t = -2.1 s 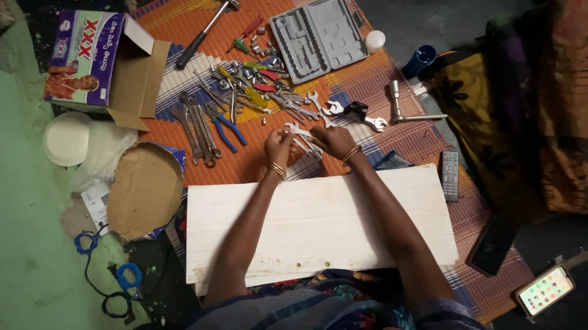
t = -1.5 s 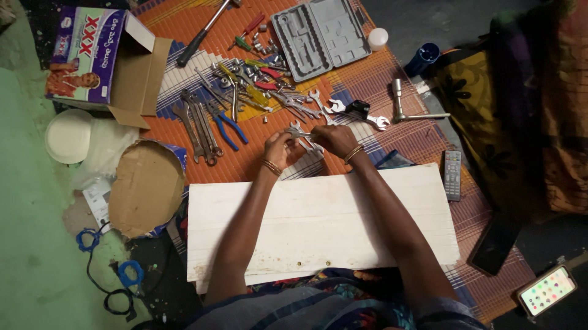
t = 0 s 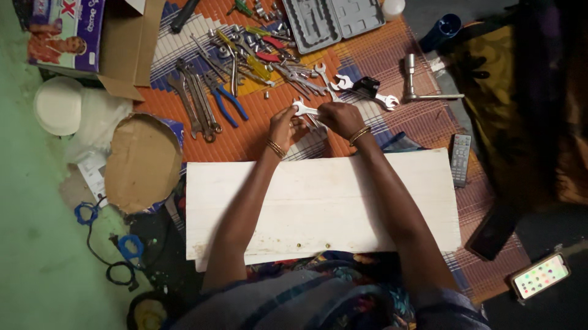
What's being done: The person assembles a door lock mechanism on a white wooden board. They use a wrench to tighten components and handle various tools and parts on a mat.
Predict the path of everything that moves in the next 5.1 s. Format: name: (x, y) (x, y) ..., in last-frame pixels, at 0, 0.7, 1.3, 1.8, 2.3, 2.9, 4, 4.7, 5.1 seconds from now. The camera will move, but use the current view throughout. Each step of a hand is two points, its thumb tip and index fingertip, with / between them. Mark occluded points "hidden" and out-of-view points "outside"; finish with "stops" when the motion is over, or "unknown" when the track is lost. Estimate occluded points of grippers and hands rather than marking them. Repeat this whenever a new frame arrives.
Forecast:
large silver open-end wrench: (312, 111) (307, 115) (336, 88) (406, 71) (387, 79) (365, 77) (366, 78) (372, 82) hidden
wrench set in black holder: (367, 90) (367, 90) (367, 90) (351, 98) (349, 84) (357, 70) (359, 73) (365, 77) (370, 80)
left hand: (293, 109)/(299, 108) (288, 114)/(287, 115) (284, 114)/(281, 111) (343, 97)/(338, 83) (345, 78)/(339, 73) (350, 62)/(341, 60) (353, 67)/(344, 67) (359, 72)/(350, 65) (365, 74)/(357, 67)
right hand: (318, 119)/(322, 113) (326, 120)/(326, 116) (354, 101)/(353, 101) (401, 82)/(391, 80) (376, 91)/(371, 92) (354, 94)/(362, 85) (365, 85)/(364, 87) (370, 82)/(363, 77) (370, 84)/(369, 80)

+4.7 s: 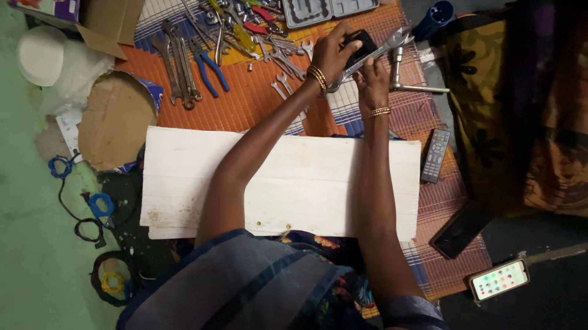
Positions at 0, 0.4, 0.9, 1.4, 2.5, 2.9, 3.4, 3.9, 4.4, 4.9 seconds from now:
wrench set in black holder: (363, 50) (369, 53) (347, 48) (351, 61) stops
medium silver open-end wrench: hidden hidden hidden hidden (277, 76) (277, 76) (277, 76) (299, 61) (313, 78) (302, 99)
white wooden board: (282, 185) (282, 185) (282, 185) (282, 185) (295, 194) (289, 191) (292, 183) stops
left hand: (359, 43)/(350, 33) (365, 46)/(358, 36) (346, 43)/(341, 31) (349, 52)/(356, 44) (325, 149)/(325, 137) (327, 149)/(326, 137) (314, 99)/(319, 95) (278, 80)/(274, 79) (283, 83)/(278, 80) (281, 87)/(275, 83)
right hand: (369, 56)/(363, 49) (370, 58)/(370, 53) (390, 69)/(398, 64) (396, 69)/(404, 62) (366, 144)/(370, 130) (289, 175)/(273, 174) (346, 67)/(341, 66) (319, 56)/(320, 55) (343, 93)/(344, 88) (338, 68)/(344, 69)

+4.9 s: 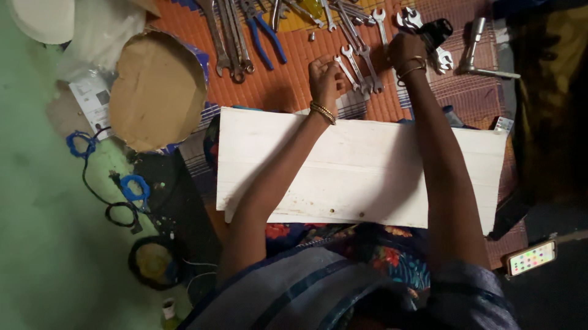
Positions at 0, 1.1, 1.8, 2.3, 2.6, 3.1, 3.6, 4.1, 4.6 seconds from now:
wrench set in black holder: (431, 38) (431, 38) (431, 38) (431, 38) (431, 38) (424, 44) (425, 47) (431, 49) (424, 55)
silver open-end wrench: (383, 35) (423, 77) (418, 96) (430, 64) (426, 55) (429, 50) (436, 50) (443, 50) (439, 53)
left hand: (337, 64)/(330, 58) (321, 72)/(316, 65) (371, 85)/(368, 76) (375, 56)/(376, 41) (373, 40)/(379, 31) (376, 40)/(370, 44) (384, 49)/(378, 49) (388, 51)/(382, 53) (381, 52)/(372, 56)
right hand: (389, 48)/(394, 49) (413, 63)/(413, 66) (407, 72)/(404, 77) (420, 72)/(412, 72) (405, 71)/(401, 82) (406, 66)/(400, 77) (407, 67)/(412, 87) (399, 73)/(414, 63) (413, 70)/(419, 59)

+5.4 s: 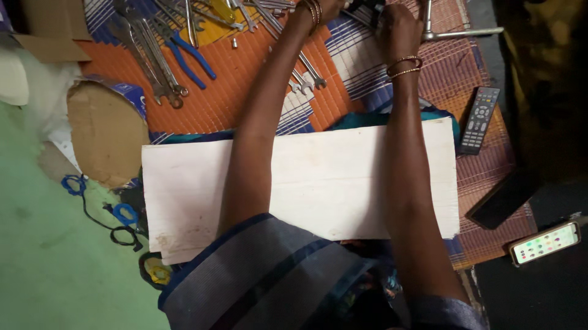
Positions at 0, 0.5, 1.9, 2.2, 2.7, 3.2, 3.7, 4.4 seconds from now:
medium silver open-end wrench: (310, 67) (310, 67) (310, 67) (310, 67) (310, 67) (307, 54) (321, 61) (321, 61)
yellow-handled screwdriver: (221, 10) (221, 10) (221, 10) (221, 10) (221, 10) (221, 10) (221, 10) (237, 39)
left hand: (343, 5)/(340, 6) (345, 7)/outside (295, 35)/(303, 14) unknown
right hand: (387, 22)/(386, 15) (388, 23)/(387, 11) (405, 9)/outside outside (351, 18)/(348, 12) (308, 29)/(324, 18) (263, 8)/outside (263, 46)/(265, 44)

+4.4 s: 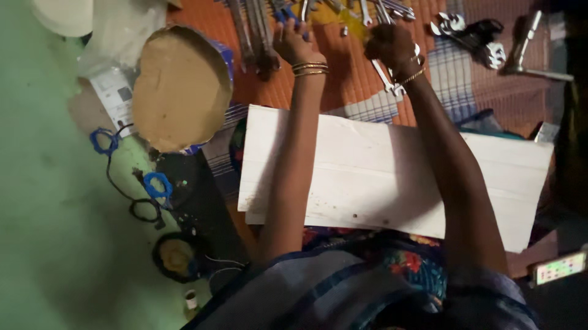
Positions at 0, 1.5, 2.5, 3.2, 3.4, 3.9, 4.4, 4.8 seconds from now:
wrench set in black holder: (474, 38) (474, 38) (474, 38) (474, 38) (474, 38) (474, 38) (474, 38) (465, 46)
small silver open-end wrench: (393, 77) (393, 77) (393, 77) (394, 74) (403, 68) (467, 59) stops
yellow-handled screwdriver: (355, 25) (362, 66) (375, 70) stops
left hand: (287, 19)/(283, 19) (320, 30)/(312, 25) (333, 21)/(329, 17) (336, 17)/(333, 18) (335, 17)/(333, 19) (350, 19)/(348, 14) (441, 41)/(451, 31) (463, 29)/(464, 29)
right hand: (369, 40)/(370, 39) (354, 85)/(362, 78) (387, 68)/(397, 74) (381, 72)/(393, 75) (392, 72)/(399, 74) (463, 50)/(454, 57) (443, 46)/(435, 50) (441, 43)/(431, 47)

